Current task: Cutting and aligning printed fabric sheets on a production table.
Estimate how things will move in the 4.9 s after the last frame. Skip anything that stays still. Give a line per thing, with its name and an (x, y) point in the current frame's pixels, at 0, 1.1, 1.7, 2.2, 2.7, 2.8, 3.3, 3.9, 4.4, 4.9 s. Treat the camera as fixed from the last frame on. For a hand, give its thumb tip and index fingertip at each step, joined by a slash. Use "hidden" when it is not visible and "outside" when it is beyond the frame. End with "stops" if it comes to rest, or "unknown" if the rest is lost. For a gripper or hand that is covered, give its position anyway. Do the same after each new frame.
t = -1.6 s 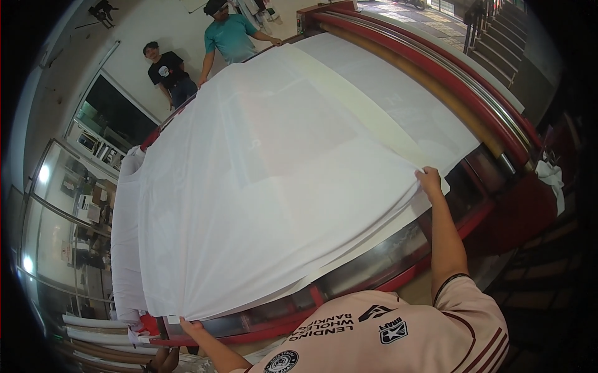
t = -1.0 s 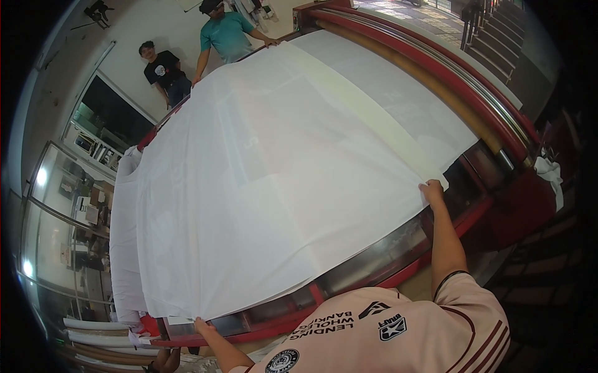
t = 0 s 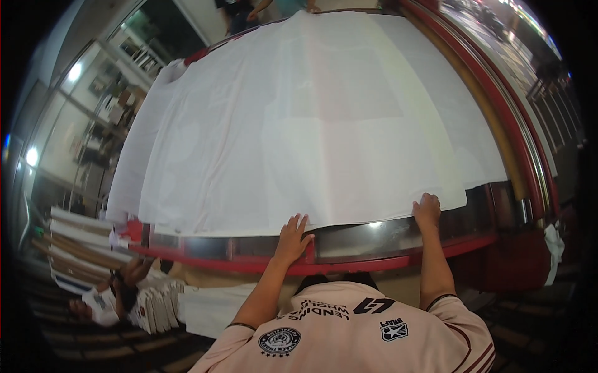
white fabric sheet: (280, 131) (202, 165) (190, 153) (188, 161) (191, 157) (190, 155) (182, 150) (171, 156) (168, 159) (165, 160)
left hand: (312, 235)/(306, 216) (188, 308)/(183, 303) (155, 223)/(158, 221) (143, 230)/(145, 226) (148, 234)/(148, 230) (148, 232)/(146, 227) (167, 238)/(168, 236) (165, 236)/(166, 235) (159, 232)/(161, 231) (164, 233)/(166, 232)
right hand: (414, 202)/(424, 194) (221, 237)/(229, 224) (226, 236)/(238, 230) (247, 237)/(255, 239) (234, 234)/(241, 233) (234, 235)/(240, 235) (217, 235)/(218, 229) (182, 242)/(183, 237) (185, 239)/(185, 234) (187, 242)/(187, 238)

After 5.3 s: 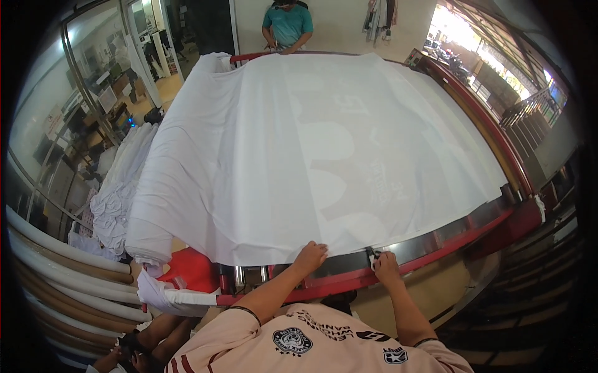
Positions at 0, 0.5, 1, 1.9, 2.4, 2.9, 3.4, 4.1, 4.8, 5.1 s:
white fabric sheet: (372, 145) (366, 140) (364, 157) (371, 171) (370, 161) (366, 153) (366, 153) (359, 141) (355, 132) (352, 128)
scissors with black and white handles: (373, 256) (371, 267) (341, 296) (328, 263) (324, 243) (320, 224) (316, 203) (310, 180) (305, 153) (304, 143)
left hand: (326, 257)/(326, 249) (317, 264)/(316, 255) (311, 260)/(310, 253) (316, 260)/(318, 254) (319, 259)/(319, 251) (324, 252)/(319, 252) (328, 251)/(326, 245) stops
right hand: (375, 262)/(380, 257) (375, 281)/(378, 274) (341, 305)/(341, 309) (325, 270)/(329, 282) (322, 246)/(327, 261) (318, 226)/(324, 241) (314, 205)/(321, 219) (307, 177)/(314, 191) (302, 148)/(307, 163) (299, 138)/(305, 152)

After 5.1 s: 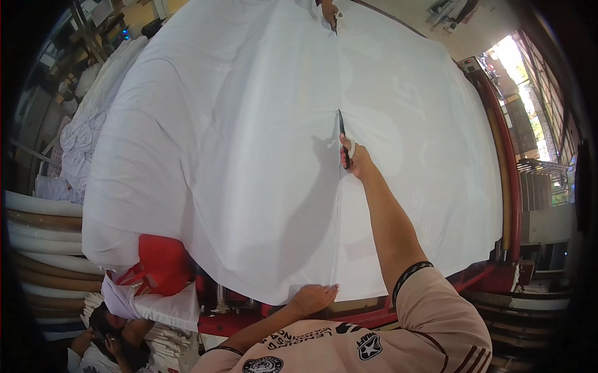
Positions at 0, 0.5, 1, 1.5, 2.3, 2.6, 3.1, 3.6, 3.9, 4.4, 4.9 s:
white fabric sheet: (411, 145) (407, 142) (414, 136) (411, 132) (406, 127) (405, 125) (407, 126) (420, 145) (445, 174) (440, 217) (454, 215)
scissors with black and white handles: (344, 138) (339, 117) (337, 98) (341, 86) (339, 77) (338, 72) (341, 67) (382, 177) (400, 287) (415, 312) (414, 311)
left hand: (332, 294)/(333, 287) (331, 295)/(333, 286) (327, 304)/(332, 292) (332, 300)/(335, 291) (336, 302)/(339, 294) (337, 304)/(341, 296) (335, 307)/(342, 300) (331, 296)/(335, 288) (331, 274)/(324, 261) (336, 266)/(323, 246) (361, 262)/(351, 255)
right hand: (341, 132)/(341, 151) (339, 109)/(339, 127) (337, 94)/(338, 107) (337, 77)/(340, 93) (341, 67)/(340, 87) (337, 63)/(340, 77) (337, 56)/(339, 68) (374, 190)/(374, 193) (390, 298)/(396, 293) (410, 319)/(411, 313) (409, 313)/(409, 307)

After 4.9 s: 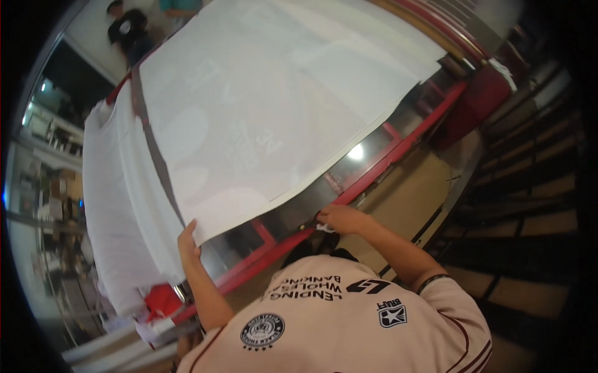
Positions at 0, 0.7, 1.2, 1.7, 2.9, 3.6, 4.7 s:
white fabric sheet: (257, 107) (311, 28) outside (352, 23) (265, 81) (261, 77) (272, 81)
scissors with black and white handles: (316, 223) (285, 199) (285, 199) (285, 199) (285, 199) (285, 199) (313, 193)
left hand: (194, 220)/(197, 218) (110, 78)/(115, 74) outside (462, 62)/(449, 64) (221, 200)/(202, 196) (218, 196)/(199, 195) (266, 145)/(243, 135)
right hand: (329, 225)/(324, 219) (384, 81)/(370, 92) (395, 7)/(391, 9) (361, 91)/(355, 78) (380, 91)/(393, 87) (371, 81)/(383, 78) (321, 203)/(320, 199)

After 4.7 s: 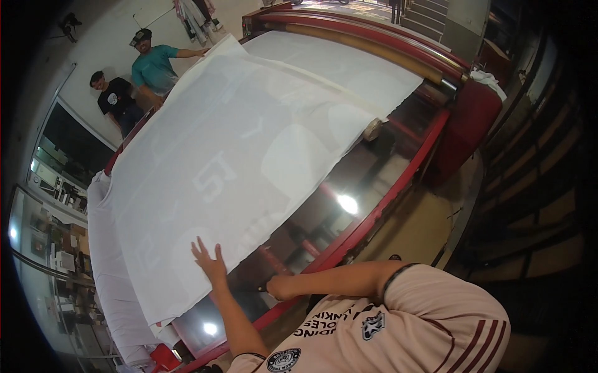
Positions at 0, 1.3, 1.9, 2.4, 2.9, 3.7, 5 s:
white fabric sheet: (229, 168) (268, 104) (269, 122) (271, 121) (271, 124) (273, 130) (244, 143)
scissors with black and white handles: (264, 289) (329, 54) (306, 59) (298, 61) (299, 62) (296, 59) (360, 64)
left hand: (218, 246)/(197, 238) (329, 71)/(322, 67) (308, 72)/(304, 70) (308, 67)/(308, 67) (308, 68)/(309, 67) (309, 67)/(306, 63) (319, 57)/(310, 54)
right hand: (276, 296)/(276, 291) (326, 58)/(338, 62) (305, 64)/(316, 65) (295, 65)/(306, 67) (297, 66)/(307, 67) (294, 64)/(304, 64) (361, 72)/(368, 72)

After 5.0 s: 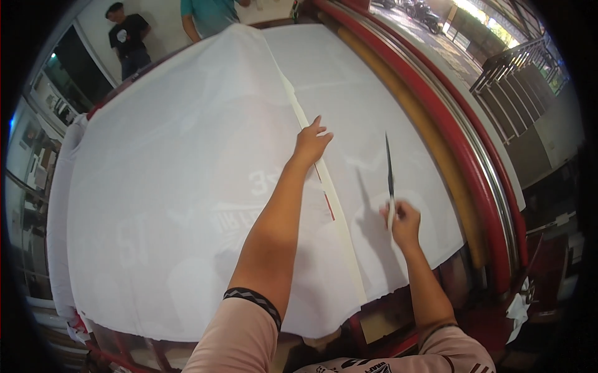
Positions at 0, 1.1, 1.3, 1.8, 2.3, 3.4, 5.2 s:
scissors with black and white handles: (392, 191) (331, 351) (329, 351) stops
left hand: (330, 134)/(321, 116) (232, 357)/(215, 352) (235, 353)/(216, 348) (238, 318)/(223, 312) (236, 333)/(217, 326) (240, 335)/(219, 328) (243, 371)/(228, 362)
right hand: (381, 209)/(392, 216) (344, 353)/(343, 345) (340, 349)/(339, 344) (373, 242)/(370, 243) (310, 96)/(309, 90) (314, 85)/(315, 81) outside/(367, 372)

